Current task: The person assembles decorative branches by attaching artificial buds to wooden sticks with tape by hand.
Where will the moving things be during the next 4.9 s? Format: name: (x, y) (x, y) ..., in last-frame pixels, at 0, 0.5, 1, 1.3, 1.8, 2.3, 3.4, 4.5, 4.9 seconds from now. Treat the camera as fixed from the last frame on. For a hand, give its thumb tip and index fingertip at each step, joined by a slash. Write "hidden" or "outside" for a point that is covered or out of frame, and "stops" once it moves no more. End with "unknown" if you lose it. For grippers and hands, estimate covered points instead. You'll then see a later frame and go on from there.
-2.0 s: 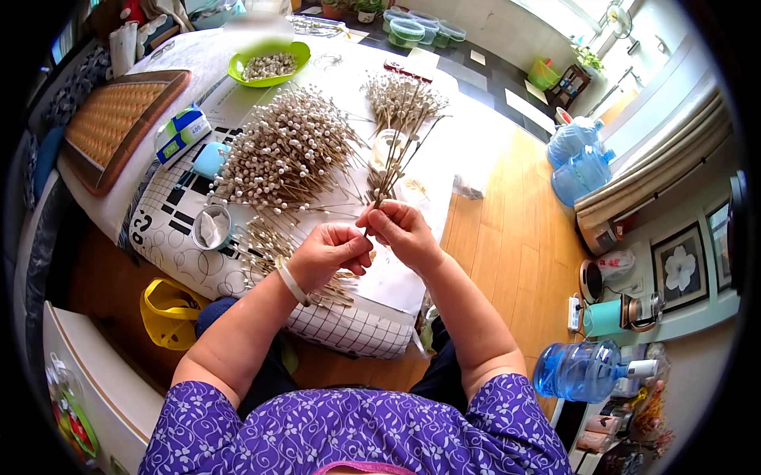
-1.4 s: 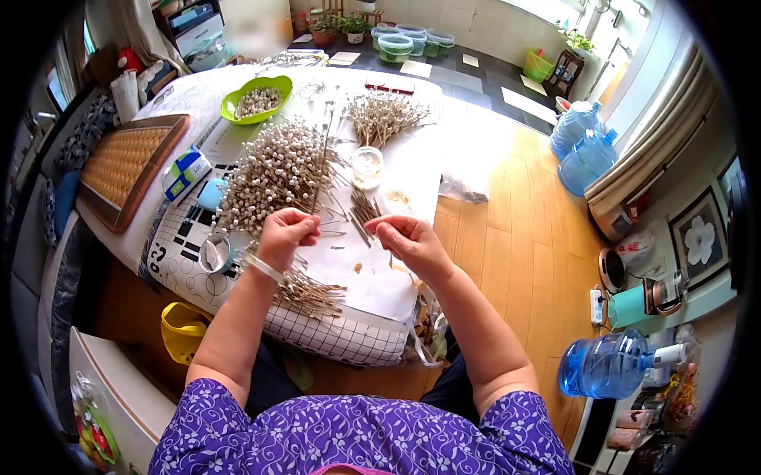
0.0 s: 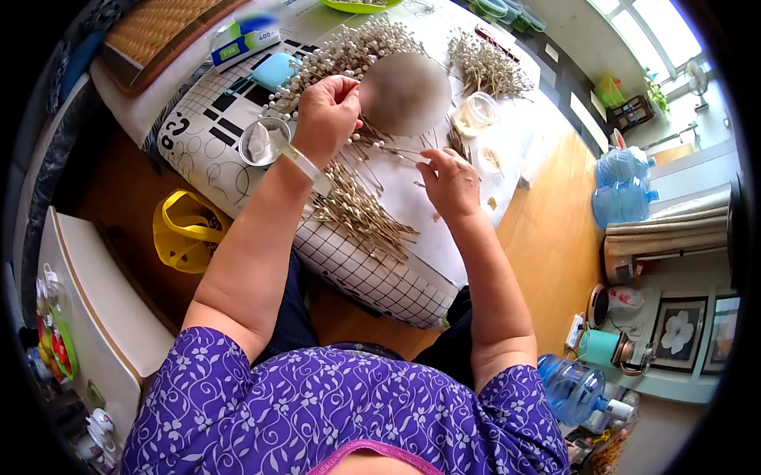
bunch of thin bud stems: hidden hidden hidden hidden hidden hidden hidden (387, 174) (450, 145)
single thin stem with white buds: (398, 151) (390, 152) (390, 156) (415, 165) (434, 211) (456, 245) stops
left hand: (366, 89)/(368, 96) (358, 82)/(357, 90) (354, 77)/(353, 84) (333, 65)/(337, 68) (360, 81)/(360, 81) (358, 79)/(358, 80) (377, 95)/(374, 97) (291, 62)/(306, 69) (422, 176)/(429, 165)
right hand: (423, 165)/(427, 159) (418, 161)/(419, 163) (416, 171)/(414, 169) (443, 186)/(449, 191) (451, 245)/(452, 248) (418, 224)/(430, 224) (398, 219)/(405, 220) (412, 223)/(413, 226) (447, 201)/(443, 205)

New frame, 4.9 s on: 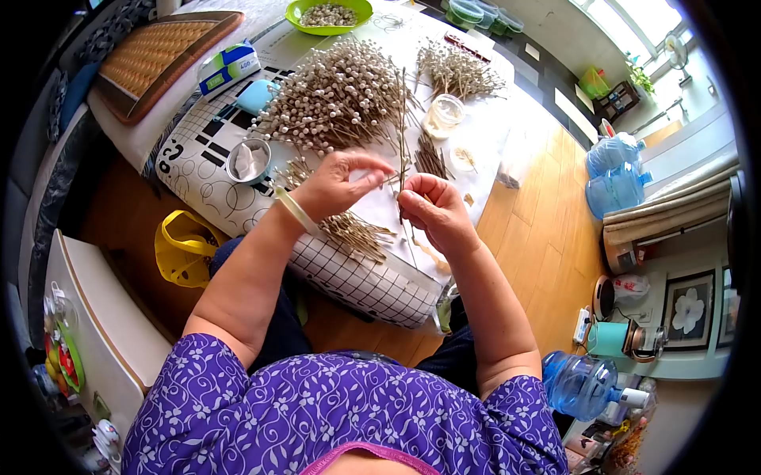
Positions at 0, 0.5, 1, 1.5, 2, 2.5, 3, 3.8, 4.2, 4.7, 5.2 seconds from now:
bunch of thin bud stems: (402, 142) (456, 147) (434, 147) (429, 140) (425, 135) (441, 132) (438, 130) (432, 120) (425, 134) (404, 124) (438, 156)
single thin stem with white buds: (410, 243) (410, 243) (410, 243) (410, 243) (410, 243) (410, 243) (410, 243) (410, 243) (410, 243) (409, 224) (471, 178)
left hand: (382, 175)/(389, 164) (363, 213)/(366, 208) (406, 191)/(409, 193) (403, 180)/(404, 182) unknown
right hand: (405, 193)/(403, 198) (451, 179)/(448, 180) (418, 175)/(414, 178) (428, 159)/(422, 166) (413, 162)/(408, 170) (412, 165)/(408, 165) (419, 160)/(414, 162) (414, 163)/(404, 171) (415, 168)/(408, 168) (405, 205)/(416, 206) (463, 146)/(456, 150)

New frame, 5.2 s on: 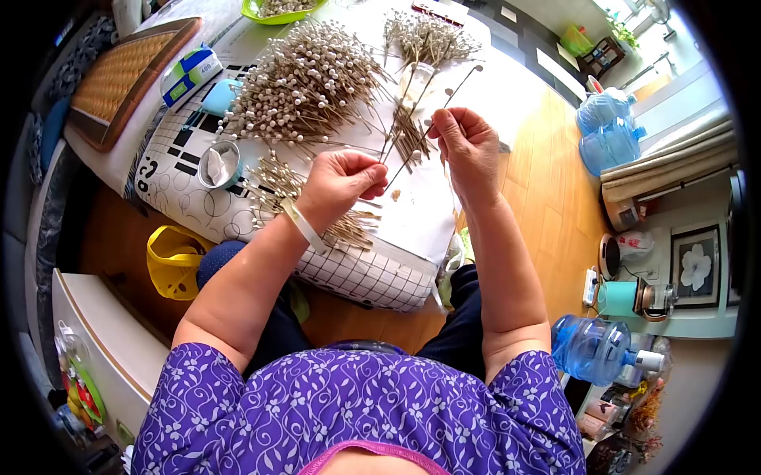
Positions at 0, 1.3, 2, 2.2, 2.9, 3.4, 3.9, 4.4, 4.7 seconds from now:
bunch of thin bud stems: (410, 128) (388, 85) (365, 69) (366, 68) (346, 63) (357, 82) (366, 89) stops
left hand: (382, 168)/(386, 169) (374, 153)/(377, 156) (357, 134)/(362, 139) (359, 135)/(364, 140) (345, 123)/(351, 127) (355, 141)/(362, 147) (363, 144)/(369, 148) (362, 141)/(373, 152) (364, 143)/(374, 152)
right hand: (437, 114)/(430, 119) (481, 104)/(473, 100) (457, 136)/(461, 132) (464, 123)/(465, 123) (430, 73)/(427, 75) (430, 139)/(428, 136) (408, 148)/(406, 149) stops

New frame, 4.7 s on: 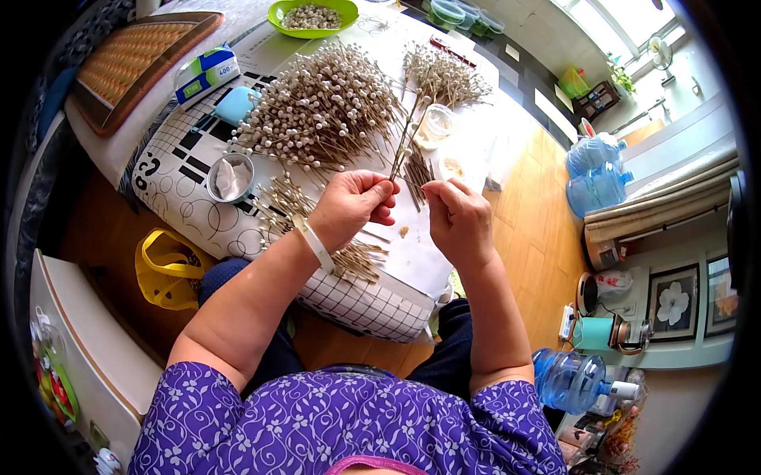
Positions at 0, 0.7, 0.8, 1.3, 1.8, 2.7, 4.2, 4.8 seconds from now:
bunch of thin bud stems: (405, 133) (390, 119) (388, 119) (385, 118) (424, 140) (451, 150) (427, 145) (419, 134)
left hand: (392, 183)/(398, 193) (388, 173)/(394, 179) (389, 173)/(395, 179) (387, 170)/(392, 178) (404, 196)/(410, 206) (403, 204)/(401, 219) (394, 190)/(396, 200) (392, 187)/(396, 194)
right hand: (433, 192)/(431, 192) (397, 204)/(398, 197) (394, 201)/(393, 191) (395, 208)/(389, 188) (417, 177)/(408, 173) (417, 187)/(414, 187) (414, 198)/(409, 175) (402, 196)/(406, 175)

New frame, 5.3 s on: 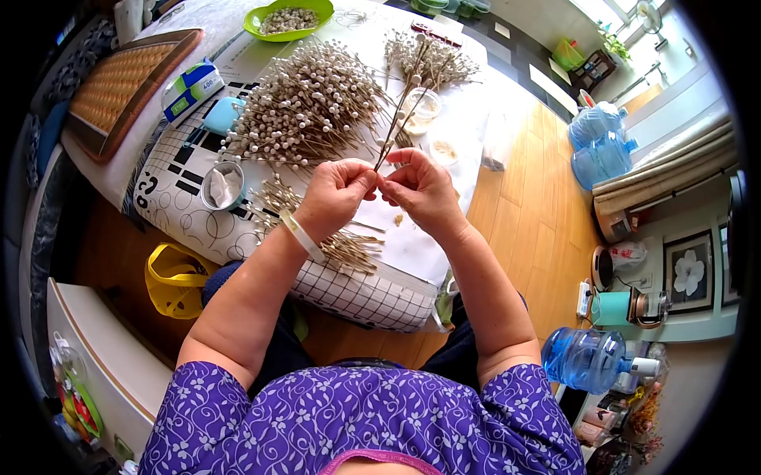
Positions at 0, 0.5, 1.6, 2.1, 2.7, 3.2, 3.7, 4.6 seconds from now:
bunch of thin bud stems: (398, 121) (409, 129) (420, 125) (433, 134) (412, 130) (415, 129) (409, 132) (419, 137)
left hand: (375, 175)/(383, 181) (377, 175)/(381, 186) (378, 174)/(383, 166) (371, 173)/(379, 159) (377, 181)/(380, 185) (372, 178)/(373, 178) (375, 179)/(381, 188) (379, 188)/(387, 199)
right hand: (384, 181)/(388, 163) (389, 169)/(387, 171) (388, 168)/(386, 173) (387, 167)/(384, 169) (390, 172)/(387, 177) (386, 172)/(383, 175) (388, 173)/(387, 177) (393, 177)/(393, 184)

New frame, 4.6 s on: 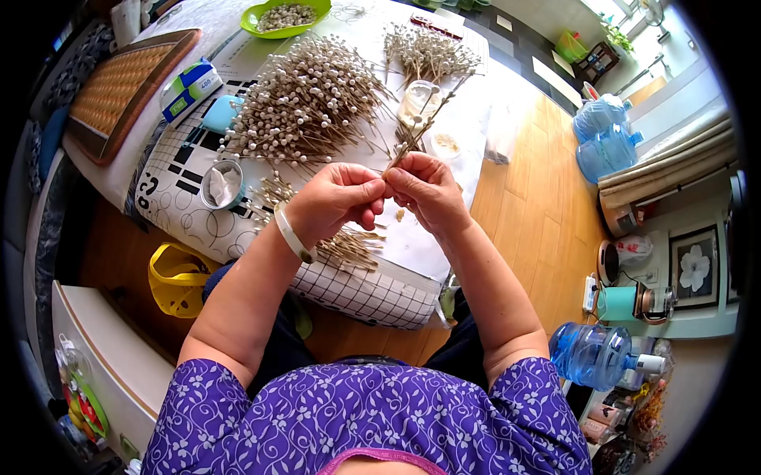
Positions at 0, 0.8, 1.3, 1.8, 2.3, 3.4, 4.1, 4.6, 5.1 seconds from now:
bunch of thin bud stems: (417, 131) (412, 122) (405, 131) (406, 122) (405, 127) (373, 125) (388, 149) stops
left hand: (377, 183)/(386, 195) (383, 179)/(386, 188) (377, 180)/(382, 192) (382, 178)/(387, 187) (380, 180)/(383, 188) (377, 174)/(377, 174) (388, 187)/(389, 187) (397, 191)/(407, 194) (397, 198)/(398, 199)
right hand: (391, 172)/(391, 179) (386, 167)/(391, 177) (391, 171)/(389, 173) (388, 168)/(387, 171) (389, 171)/(389, 174) (372, 191)/(379, 188) (388, 204)/(395, 209) (398, 208)/(398, 212) (388, 211)/(390, 215)

